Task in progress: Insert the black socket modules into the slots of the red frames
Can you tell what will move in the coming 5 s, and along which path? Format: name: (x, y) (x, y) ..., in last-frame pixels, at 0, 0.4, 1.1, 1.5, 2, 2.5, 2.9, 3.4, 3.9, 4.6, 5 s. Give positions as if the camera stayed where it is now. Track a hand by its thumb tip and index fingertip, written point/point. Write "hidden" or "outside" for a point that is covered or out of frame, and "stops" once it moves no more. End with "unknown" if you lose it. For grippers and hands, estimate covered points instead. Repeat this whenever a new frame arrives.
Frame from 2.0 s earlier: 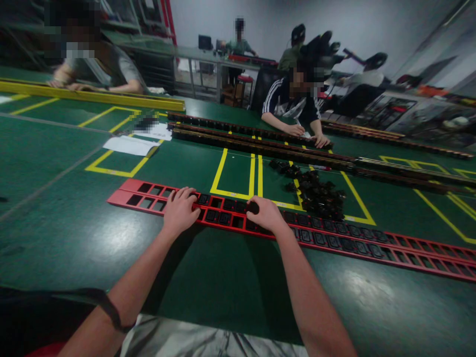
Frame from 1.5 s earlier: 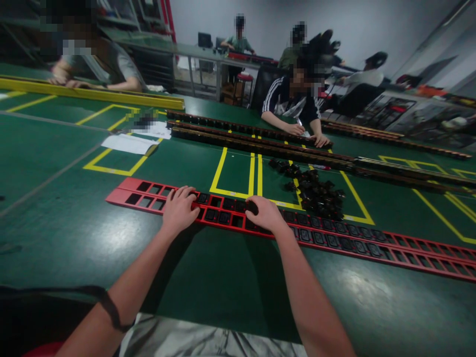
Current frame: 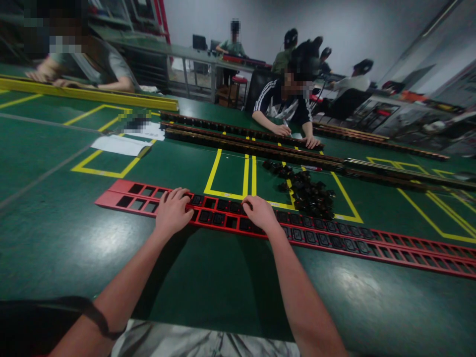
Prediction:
right hand: (245, 204)/(243, 207) (245, 204)/(244, 206) (245, 204)/(244, 206) (246, 203)/(244, 207) (259, 196)/(256, 195) (289, 193)/(297, 182) (288, 196)/(289, 194) (288, 195)/(291, 188) stops

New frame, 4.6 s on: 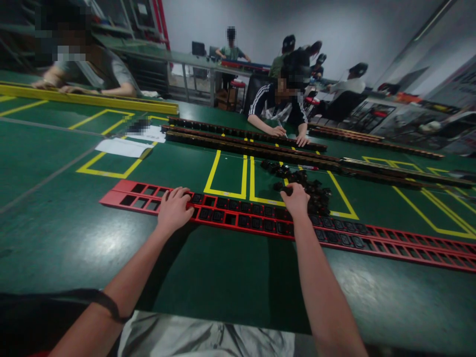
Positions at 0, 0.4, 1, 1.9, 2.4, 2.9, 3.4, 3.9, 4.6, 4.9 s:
black socket module: (288, 190) (289, 190) (289, 191) (288, 191) (289, 192) (289, 190) (286, 188) (254, 205) (249, 206) (248, 205)
right hand: (284, 192)/(286, 189) (283, 192)/(286, 188) (283, 192)/(286, 189) (282, 192)/(286, 189) (282, 192)/(286, 189) (282, 192)/(286, 189) (280, 191)/(282, 181) (249, 204)/(247, 198) (247, 211)/(246, 196) (243, 210)/(245, 191)

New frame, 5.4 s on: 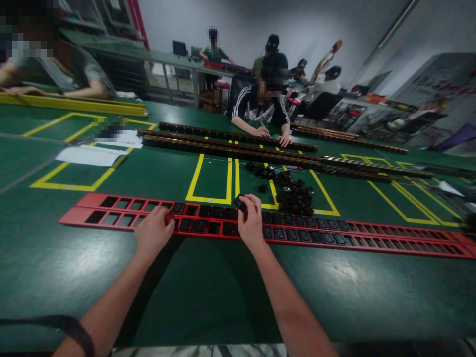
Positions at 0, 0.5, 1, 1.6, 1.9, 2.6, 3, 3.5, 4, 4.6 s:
black socket module: (241, 204) (237, 212) (232, 216) (304, 223) (360, 246) (350, 243) (353, 241) stops
right hand: (243, 210)/(239, 197) (236, 212)/(233, 200) (227, 219)/(227, 202) (301, 227)/(307, 218) (354, 250)/(361, 242) (353, 247)/(350, 234) (352, 246)/(352, 238) (351, 245)/(356, 244) (351, 245)/(357, 246) (355, 248)/(356, 241)

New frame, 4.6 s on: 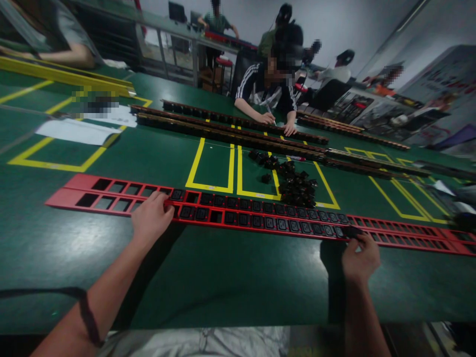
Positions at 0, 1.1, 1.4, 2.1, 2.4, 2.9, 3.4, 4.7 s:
black socket module: (352, 233) (346, 233) (345, 235) (354, 237) (346, 235) (340, 234) (334, 233) (350, 235)
right hand: (353, 241)/(355, 234) (351, 241)/(351, 227) (351, 241)/(346, 229) (350, 246)/(354, 232) (346, 241)/(347, 229) (341, 244)/(339, 227) (337, 243)/(332, 226) (240, 194)/(247, 183)

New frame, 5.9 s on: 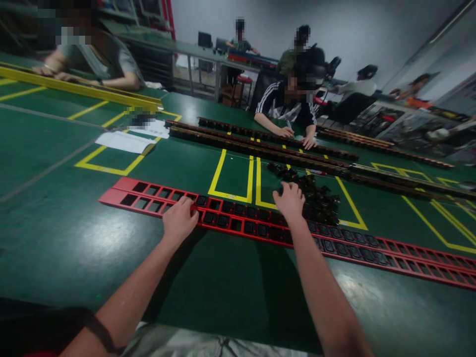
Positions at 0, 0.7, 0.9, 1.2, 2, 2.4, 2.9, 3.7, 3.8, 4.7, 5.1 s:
black socket module: hidden (261, 192) (261, 196) (262, 200) (264, 194) (266, 197) (264, 197) (261, 199) (262, 199) (237, 221) (238, 222)
right hand: (276, 190)/(281, 182) (259, 194)/(255, 190) (261, 194)/(257, 190) (263, 199)/(257, 196) (264, 197)/(265, 186) (261, 202)/(263, 192) (259, 202)/(264, 192) (259, 203)/(262, 188) (258, 203)/(262, 190) (238, 215)/(235, 219) (237, 217)/(236, 217)

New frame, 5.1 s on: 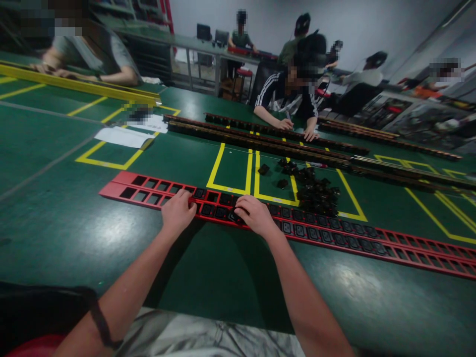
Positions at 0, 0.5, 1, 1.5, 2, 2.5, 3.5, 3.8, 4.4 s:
right hand: (235, 209)/(233, 210) (232, 221)/(229, 207) (232, 224)/(230, 205) (235, 213)/(232, 211) (237, 206)/(237, 212) stops

